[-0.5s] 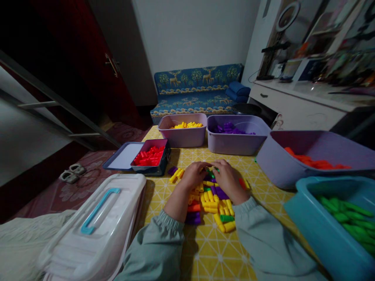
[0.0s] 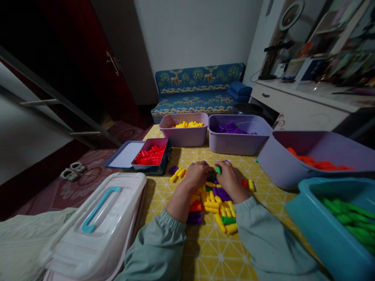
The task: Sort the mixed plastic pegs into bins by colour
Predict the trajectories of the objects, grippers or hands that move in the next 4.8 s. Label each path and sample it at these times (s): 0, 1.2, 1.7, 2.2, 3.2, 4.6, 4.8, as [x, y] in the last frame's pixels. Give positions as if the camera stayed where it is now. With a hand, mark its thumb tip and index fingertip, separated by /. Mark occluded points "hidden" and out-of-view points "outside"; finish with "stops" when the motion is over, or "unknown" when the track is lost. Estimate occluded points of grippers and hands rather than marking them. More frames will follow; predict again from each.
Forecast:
green peg piece: [218, 169] [301, 134] hidden hidden hidden hidden hidden
green peg piece: hidden [200, 158] [200, 158] [200, 158] [199, 168] hidden hidden
left hand: [208, 174]/[216, 172] [199, 155]/[197, 157] [200, 156]/[197, 157] [200, 157]/[198, 157] [189, 173]/[188, 167] [209, 172]/[208, 170] [210, 172]/[209, 170]
right hand: [221, 172]/[215, 166] [296, 135]/[295, 132] unknown

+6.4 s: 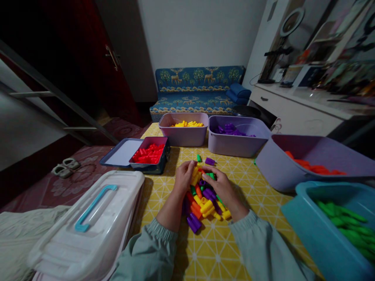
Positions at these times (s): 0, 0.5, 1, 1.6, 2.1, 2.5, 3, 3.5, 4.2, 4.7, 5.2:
joined green pegs: [211, 176] [213, 176] [216, 176] [353, 152] hidden hidden hidden hidden hidden hidden hidden
joined yellow pegs: hidden hidden hidden hidden hidden hidden [218, 170] [210, 168] [207, 168] [197, 163] [185, 135]
left hand: [194, 161]/[198, 164] [192, 162]/[194, 164] [194, 163]/[196, 166] [194, 164]/[196, 166] [194, 164]/[196, 166] [182, 157]/[193, 161] [187, 159]/[195, 162] [208, 173]/[208, 165] [210, 175]/[207, 161] [200, 165]/[200, 161] [190, 135]/[187, 130]
right hand: [203, 174]/[202, 168] [206, 177]/[207, 167] [209, 176]/[209, 174] [340, 156]/[345, 148] outside/[325, 138] [190, 190]/[186, 172] [211, 170]/[213, 165] [209, 169]/[209, 166] [210, 170]/[213, 165] [225, 165]/[222, 168] [223, 167]/[220, 170]

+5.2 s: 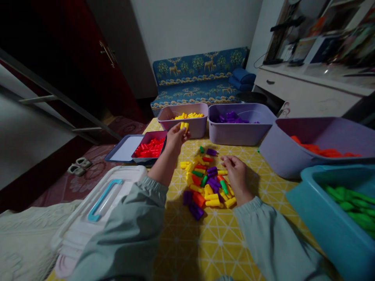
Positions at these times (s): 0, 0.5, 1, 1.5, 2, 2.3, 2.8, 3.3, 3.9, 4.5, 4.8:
purple peg piece: hidden hidden hidden [214, 169] [216, 167] [215, 167] [219, 164] [221, 159] hidden hidden hidden
left hand: [189, 126]/[186, 122] [182, 119]/[183, 115] [206, 158]/[206, 151] [206, 169]/[207, 163] [206, 166]/[205, 163] [205, 167]/[205, 160] [205, 167]/[205, 162] [207, 167]/[204, 164] [205, 166]/[204, 163] [206, 167]/[204, 163] [200, 158]/[205, 161]
right hand: [225, 157]/[222, 159] [223, 157]/[220, 159] [220, 159]/[219, 160] [211, 171]/[208, 164] [210, 169]/[209, 165] [211, 168]/[209, 164] [213, 165]/[214, 159] [220, 157]/[221, 156] [232, 122]/[238, 115] [215, 163]/[204, 158] [215, 168]/[207, 163]

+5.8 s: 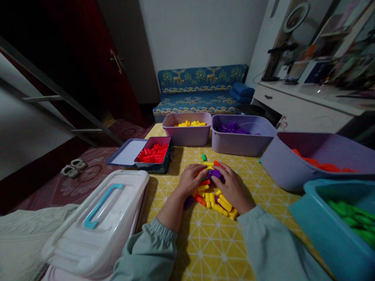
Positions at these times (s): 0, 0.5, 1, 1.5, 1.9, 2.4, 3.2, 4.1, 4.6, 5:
green peg piece: [204, 158] [204, 158] [204, 158] [204, 158] [204, 158] [204, 158] [203, 158] [211, 165] hidden hidden
left hand: [206, 170]/[207, 168] [209, 175]/[209, 171] [208, 173]/[208, 171] [206, 171]/[206, 170] [205, 166]/[206, 170] [201, 165]/[204, 168] [192, 159]/[196, 163] [198, 165]/[200, 167] [198, 166]/[200, 167] [200, 167]/[201, 168]
right hand: [215, 176]/[213, 167] [211, 179]/[208, 172] [212, 181]/[208, 173] [211, 181]/[208, 173] [210, 179]/[211, 165] [209, 181]/[208, 170] [200, 165]/[200, 155] [213, 167]/[212, 169] outside/[374, 128] [215, 168]/[215, 165]

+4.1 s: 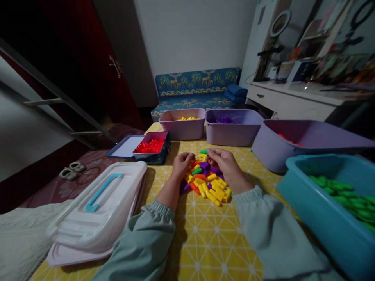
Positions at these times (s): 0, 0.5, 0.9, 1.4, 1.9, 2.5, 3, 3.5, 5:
purple peg piece: hidden hidden [213, 162] [208, 156] [202, 159] [218, 113] hidden hidden hidden
left hand: [193, 154]/[196, 157] [194, 154]/[195, 157] [196, 156]/[197, 157] [206, 166]/[204, 157] [203, 160]/[203, 159] [220, 114]/[219, 112] [213, 137]/[215, 133] [207, 178]/[211, 159] [196, 158]/[194, 152]
right hand: [206, 150]/[206, 154] outside/[333, 99] [208, 153]/[209, 152] [208, 158]/[206, 158] [206, 157]/[204, 162] [207, 160]/[206, 164] [208, 160]/[207, 165] [212, 160]/[208, 160] [204, 157]/[205, 148]

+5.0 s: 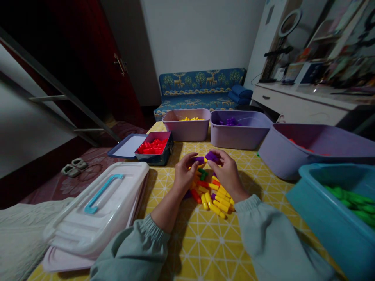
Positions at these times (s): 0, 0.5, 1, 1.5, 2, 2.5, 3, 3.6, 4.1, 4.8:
purple peg piece: [213, 157] [207, 161] [213, 155] [219, 150] [221, 133] hidden hidden hidden hidden hidden
purple peg piece: [199, 160] [202, 162] [202, 163] [202, 164] [202, 164] [203, 165] [204, 169] [203, 164] [202, 163] [200, 165]
purple peg piece: hidden hidden hidden [221, 176] [221, 176] [221, 176] [218, 174] [210, 162] [208, 163] [207, 164]
left hand: [200, 162]/[198, 154] [204, 163]/[204, 158] [211, 171]/[207, 156] [218, 193]/[218, 182] [205, 166]/[203, 160] [205, 168]/[205, 163] [207, 169]/[208, 164] [204, 166]/[206, 159] stops
right hand: [209, 161]/[209, 151] [208, 161]/[209, 163] [208, 165]/[206, 160] [222, 150]/[222, 145] [224, 131]/[224, 127] [217, 154]/[215, 151] [225, 179]/[217, 173] [212, 163]/[211, 163] [207, 166]/[207, 164] [206, 166]/[204, 166]

